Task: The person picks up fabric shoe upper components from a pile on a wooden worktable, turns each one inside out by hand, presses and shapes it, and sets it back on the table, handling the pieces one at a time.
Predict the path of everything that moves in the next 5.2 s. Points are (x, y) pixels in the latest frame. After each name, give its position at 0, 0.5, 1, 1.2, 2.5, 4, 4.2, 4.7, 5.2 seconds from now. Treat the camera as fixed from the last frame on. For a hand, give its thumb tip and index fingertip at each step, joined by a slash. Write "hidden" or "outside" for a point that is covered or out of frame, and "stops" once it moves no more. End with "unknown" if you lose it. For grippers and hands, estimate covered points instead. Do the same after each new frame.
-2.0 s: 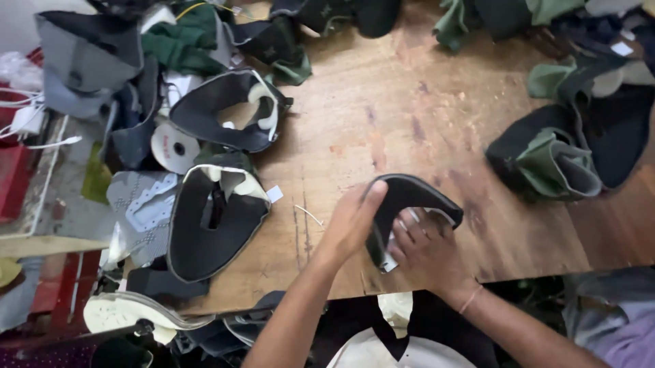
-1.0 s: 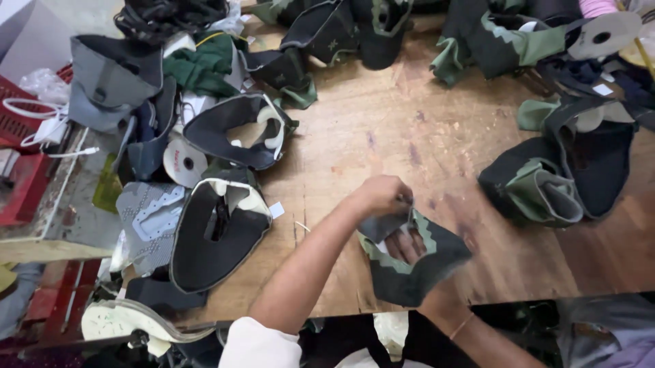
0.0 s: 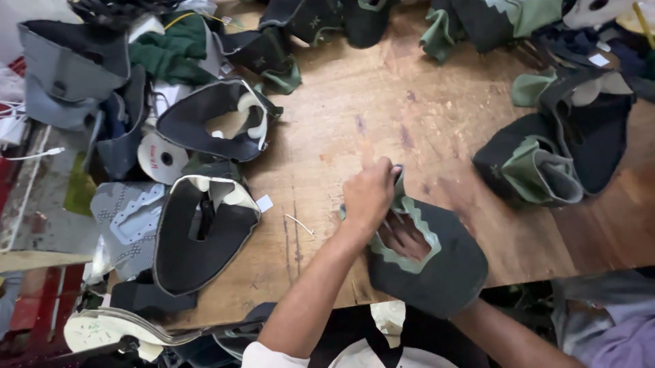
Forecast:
black and green shoe upper: (422, 250) (414, 238) (396, 213) (378, 175) (360, 189) (371, 197) (377, 206) (369, 189) (381, 178)
left hand: (400, 168)/(389, 173) (398, 186)/(411, 179) (465, 278)/(468, 260) (411, 224)/(409, 217) (380, 225)/(369, 214) (386, 212)/(386, 208) (379, 218)/(387, 217) (379, 213)/(386, 210) (386, 244)/(379, 239)
right hand: (388, 259)/(380, 224) (384, 250)/(381, 214) (384, 233)/(386, 205) (380, 236)/(378, 207) (375, 236)/(385, 224) (373, 255)/(385, 221) (369, 250)/(377, 223) (387, 231)/(385, 214) (378, 190)/(393, 188)

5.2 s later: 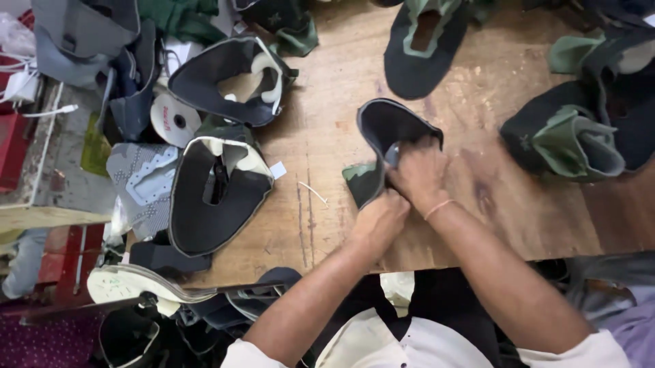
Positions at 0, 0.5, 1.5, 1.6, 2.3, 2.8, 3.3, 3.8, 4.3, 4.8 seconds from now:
black and green shoe upper: (391, 145) (398, 185) (387, 181) (383, 187) (386, 186) (404, 159) (403, 150) (413, 146) (409, 150) (409, 154)
left hand: (392, 213)/(385, 208) (413, 237)/(412, 186) (391, 223)/(391, 180) (391, 224)/(392, 180) (404, 225)/(389, 188) (418, 189)/(406, 156) (395, 160)/(395, 155) (397, 159)/(392, 158) (396, 163)/(393, 160) (393, 168)/(394, 163)
right hand: (387, 158)/(404, 156) (447, 209)/(450, 206) (384, 215)/(380, 173) (387, 220)/(382, 181) (413, 229)/(418, 202) (471, 175)/(484, 174) (422, 197)/(411, 166) (414, 195)/(408, 167) (415, 200)/(405, 172) (402, 195)/(401, 177)

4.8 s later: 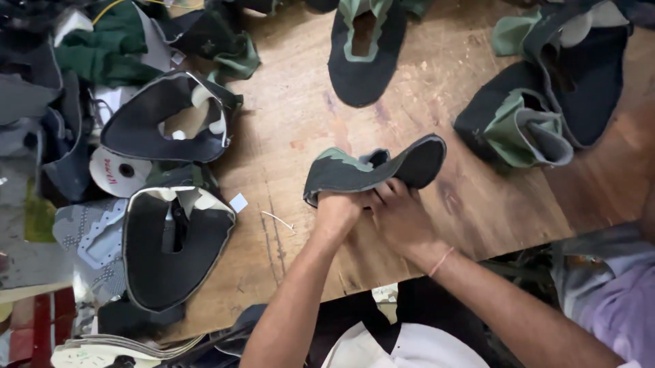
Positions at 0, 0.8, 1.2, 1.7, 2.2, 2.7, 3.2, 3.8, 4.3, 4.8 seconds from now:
black and green shoe upper: (375, 170) (387, 161) (378, 169) (388, 170) (400, 188) (343, 183) (333, 180) (343, 181) (350, 197) (332, 193)
left hand: (362, 186)/(362, 180) (390, 227)/(385, 201) (392, 228)/(378, 205) (335, 188)/(333, 161) (416, 283)/(422, 290) (353, 187)/(355, 172) (343, 182)/(345, 175) (359, 193)/(362, 178) (357, 208)/(363, 184) (347, 201)/(344, 194)
right hand: (375, 214)/(370, 195) (407, 177)/(385, 171) (372, 190)/(367, 181) (369, 229)/(370, 190) (389, 226)/(375, 204) (385, 198)/(383, 189) (357, 187)/(374, 185) (381, 195)/(381, 197) (385, 251)/(381, 212) (360, 209)/(359, 197)

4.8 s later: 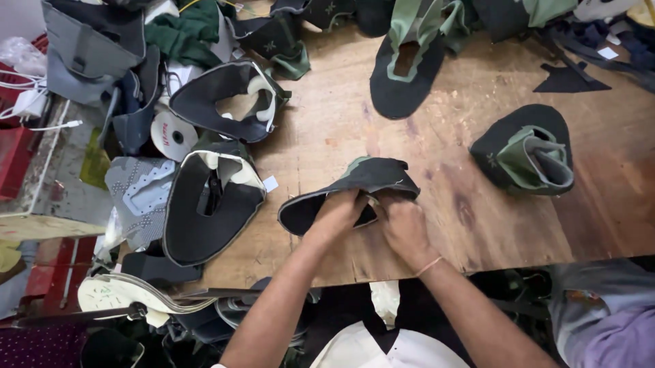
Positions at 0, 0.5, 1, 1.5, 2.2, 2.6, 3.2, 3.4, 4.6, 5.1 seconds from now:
black and green shoe upper: (353, 188) (352, 188) (349, 194) (353, 187) (361, 210) (356, 200) (428, 179) (420, 180) hidden hidden
black and green shoe upper with cream lining: hidden hidden hidden hidden hidden hidden (387, 18) (387, 18) (382, 10) (356, 164)
left hand: (366, 198)/(364, 192) (369, 201)/(368, 192) (367, 206)/(363, 186) (356, 185)/(360, 171) (365, 234)/(361, 213) (376, 236)/(363, 204) (402, 214)/(401, 174) (382, 201)/(385, 174) unknown
right hand: (377, 205)/(378, 195) (374, 206)/(377, 200) (378, 200)/(379, 197) (381, 209)/(384, 205) (384, 229)/(383, 222) (384, 222)/(373, 205) (400, 230)/(410, 192) (390, 239)/(390, 209) (373, 52)/(381, 34) (382, 248)/(377, 222)

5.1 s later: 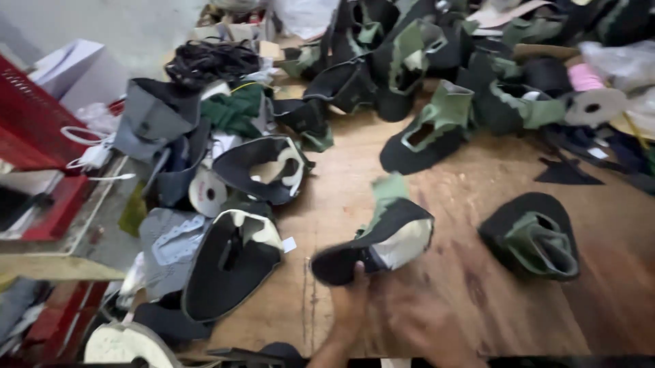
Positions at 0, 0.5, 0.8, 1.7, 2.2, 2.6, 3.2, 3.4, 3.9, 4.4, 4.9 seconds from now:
black and green shoe upper with cream lining: (377, 237) (434, 263) (400, 266) (177, 142) (185, 182) stops
black and green shoe upper with white lining: (530, 235) (530, 235) (530, 235) (530, 235) (530, 235) (435, 240) (451, 271) (442, 269) (440, 285) (447, 288) (447, 283)
white foam padding strip: hidden hidden hidden hidden hidden hidden hidden (442, 285) (441, 293) (425, 303) (475, 296)
left hand: (362, 267)/(362, 272) (390, 274)/(397, 251) (375, 281)/(372, 273) (202, 158)/(193, 160) (384, 290)/(387, 286) (430, 299)/(448, 288) (405, 277)/(402, 259) (409, 274)/(419, 250) (408, 303)/(423, 276) (408, 295)/(424, 275) (409, 284)/(421, 269)
right hand: (399, 322)/(395, 294) (453, 269)/(459, 254) (443, 272)/(437, 250) (494, 310)/(493, 298) (535, 278)/(568, 257) (534, 231)/(521, 222) (470, 278)/(471, 258) (469, 279)/(472, 260) (436, 310)/(440, 288) (432, 317)/(432, 287) (476, 307)/(474, 294)

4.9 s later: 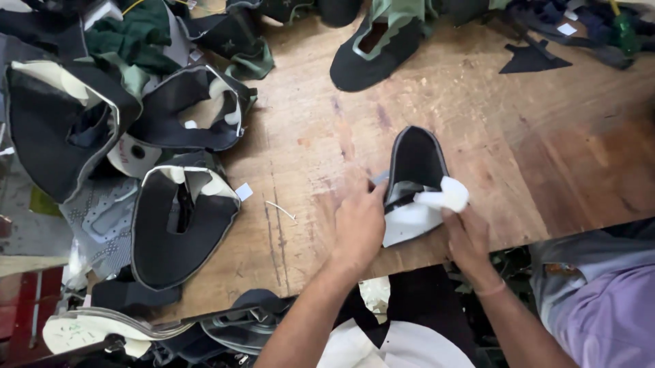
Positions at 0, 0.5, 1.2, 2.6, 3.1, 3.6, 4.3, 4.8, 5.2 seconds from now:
black and green shoe upper with white lining: (416, 186) (423, 191) (421, 188) (422, 220) (434, 239) (419, 205) (431, 222) (407, 197) (371, 157)
white foam padding strip: (444, 196) (495, 253) (422, 204) (400, 200) (399, 223) (384, 188) (400, 208) (391, 186) hidden
left hand: (377, 200)/(389, 181) (380, 200)/(390, 186) (382, 203)/(390, 189) (400, 176)/(396, 170) (401, 172)/(396, 171) (398, 150)/(391, 151) (371, 195)/(387, 187) (449, 238)/(447, 227) (384, 186)/(381, 183)
right hand: (446, 208)/(444, 195) (504, 262)/(510, 231) (401, 228)/(395, 209) (398, 227)/(391, 195) (399, 237)/(396, 212) (402, 228)/(406, 199) (404, 234)/(397, 206) (390, 222)/(390, 200) (383, 218)/(391, 206)

